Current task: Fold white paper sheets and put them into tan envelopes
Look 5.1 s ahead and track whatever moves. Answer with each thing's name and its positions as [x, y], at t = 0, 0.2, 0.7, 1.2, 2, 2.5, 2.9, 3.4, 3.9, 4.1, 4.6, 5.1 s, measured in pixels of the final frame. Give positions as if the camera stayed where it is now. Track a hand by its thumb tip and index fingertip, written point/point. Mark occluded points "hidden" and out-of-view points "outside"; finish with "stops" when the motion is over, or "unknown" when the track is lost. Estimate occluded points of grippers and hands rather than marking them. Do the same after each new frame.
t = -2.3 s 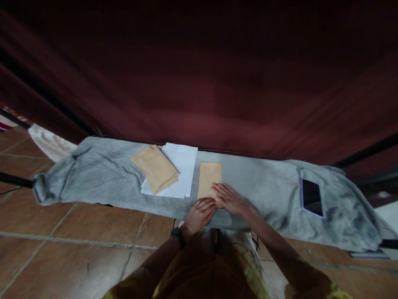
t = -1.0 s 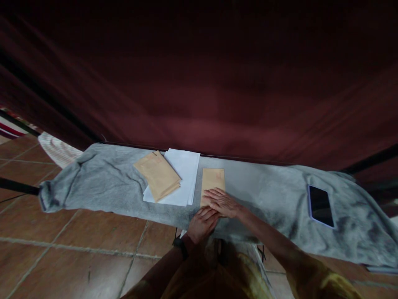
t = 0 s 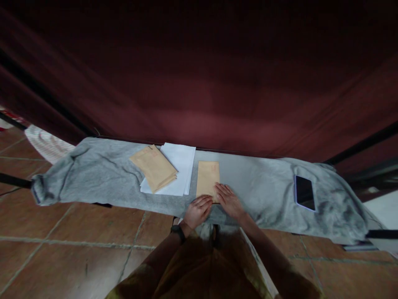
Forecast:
tan envelope: [208, 181] [208, 180] [209, 181] [208, 181] [208, 182] [208, 181] [208, 182] [208, 181] [208, 180] [210, 178] [221, 185] [215, 182]
left hand: [210, 207]/[216, 203] [210, 205]/[216, 202] [209, 203]/[214, 200] [213, 216]/[214, 202] [225, 200]/[224, 188] [223, 181]/[220, 170] [222, 185]/[220, 175] [206, 202]/[205, 191] [203, 196]/[200, 188] [210, 196]/[208, 187] [215, 199]/[210, 191] [204, 200]/[204, 190]
right hand: [218, 196]/[214, 188] [221, 204]/[217, 195] [218, 217]/[213, 205] [218, 216]/[214, 203] [218, 216]/[215, 206] [218, 214]/[215, 202] [219, 214]/[216, 203] [218, 214]/[216, 203] [217, 213]/[215, 202] [215, 206]/[217, 197] [217, 203]/[212, 204] [220, 209]/[215, 202]

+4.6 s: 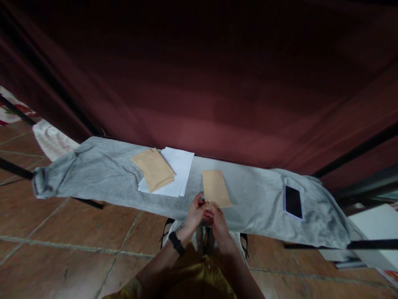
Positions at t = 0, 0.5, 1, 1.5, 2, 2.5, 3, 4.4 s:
left hand: [209, 202]/[205, 195] [198, 203]/[199, 193] [213, 193]/[213, 183] [217, 179]/[218, 172] [219, 189]/[222, 182] [216, 203]/[221, 194] [213, 226]/[217, 208] [211, 228]/[211, 214]
right hand: [210, 204]/[206, 206] [213, 211]/[209, 205] [210, 217]/[208, 205] [210, 217]/[208, 203] [210, 217]/[208, 204] [216, 215]/[212, 207] [216, 214]/[214, 204] [204, 199]/[200, 192]

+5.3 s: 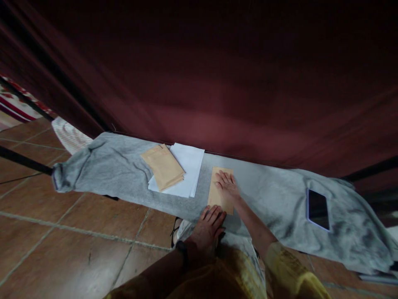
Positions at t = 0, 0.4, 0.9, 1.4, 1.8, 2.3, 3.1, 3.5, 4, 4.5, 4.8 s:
left hand: [224, 230]/[226, 215] [223, 229]/[225, 215] [220, 227]/[223, 217] [227, 213]/[229, 203] [234, 192]/[233, 181] [230, 190]/[230, 180] [221, 230]/[227, 214] [215, 229]/[220, 213] [220, 230]/[220, 213] [222, 228]/[222, 211] [222, 227]/[224, 211]
right hand: [218, 184]/[217, 175] [217, 192]/[215, 182] [221, 212]/[218, 200] [228, 224]/[222, 215] [230, 223]/[223, 212] [230, 223]/[224, 212] [230, 225]/[225, 211] [233, 228]/[230, 213] [234, 227]/[230, 213] [222, 215]/[218, 203] [223, 197]/[223, 187]

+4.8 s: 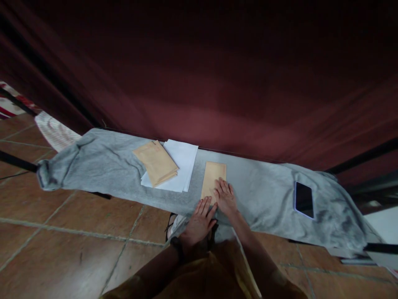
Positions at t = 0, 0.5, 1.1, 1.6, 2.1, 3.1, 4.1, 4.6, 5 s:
left hand: [215, 220]/[217, 204] [214, 220]/[219, 206] [220, 222]/[223, 205] [222, 222]/[223, 206] [220, 227]/[222, 207] [213, 227]/[211, 206] [202, 206]/[208, 201] [210, 203]/[212, 197] [224, 187]/[226, 177]
right hand: [216, 191]/[216, 181] [219, 176]/[222, 169] [213, 174]/[214, 167] [221, 193]/[219, 183] [224, 219]/[221, 206] [224, 219]/[222, 206] [221, 210]/[218, 201] [217, 209]/[215, 198] [217, 213]/[213, 202]

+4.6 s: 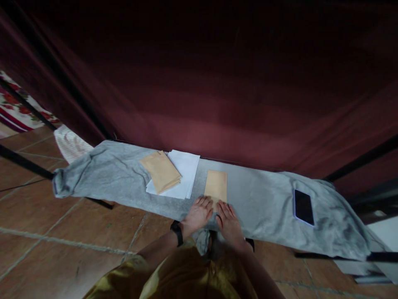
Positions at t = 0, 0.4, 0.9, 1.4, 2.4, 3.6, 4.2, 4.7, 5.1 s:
tan envelope: [216, 190] [216, 189] [216, 190] [215, 190] [215, 190] [221, 175] [215, 187] [211, 189] [212, 190]
left hand: [212, 210]/[214, 204] [225, 194]/[227, 185] [229, 186]/[229, 177] [226, 199]/[228, 190] [216, 228]/[219, 211] [206, 196]/[206, 182] [220, 206]/[217, 203] [209, 208]/[205, 204] [207, 194]/[208, 193]
right hand: [219, 216]/[216, 205] [219, 220]/[215, 208] [219, 220]/[215, 208] [222, 220]/[217, 209] [220, 221]/[217, 208] [228, 197]/[224, 190] [221, 205]/[219, 204] [214, 221]/[211, 210] [213, 224]/[211, 210]

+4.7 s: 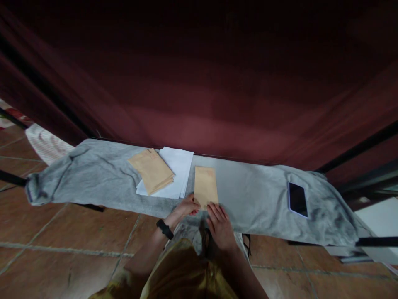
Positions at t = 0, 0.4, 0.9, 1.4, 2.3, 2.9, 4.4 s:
left hand: [204, 207]/[200, 203] [202, 193]/[203, 192] [218, 184]/[217, 174] [216, 188]/[217, 178] [207, 222]/[212, 206] [200, 224]/[201, 207] [209, 228]/[208, 209]
right hand: [210, 220]/[206, 209] [209, 223]/[206, 209] [211, 223]/[206, 208] [211, 224]/[206, 208] [211, 224]/[208, 209] [217, 224]/[215, 210] [210, 223]/[209, 208]

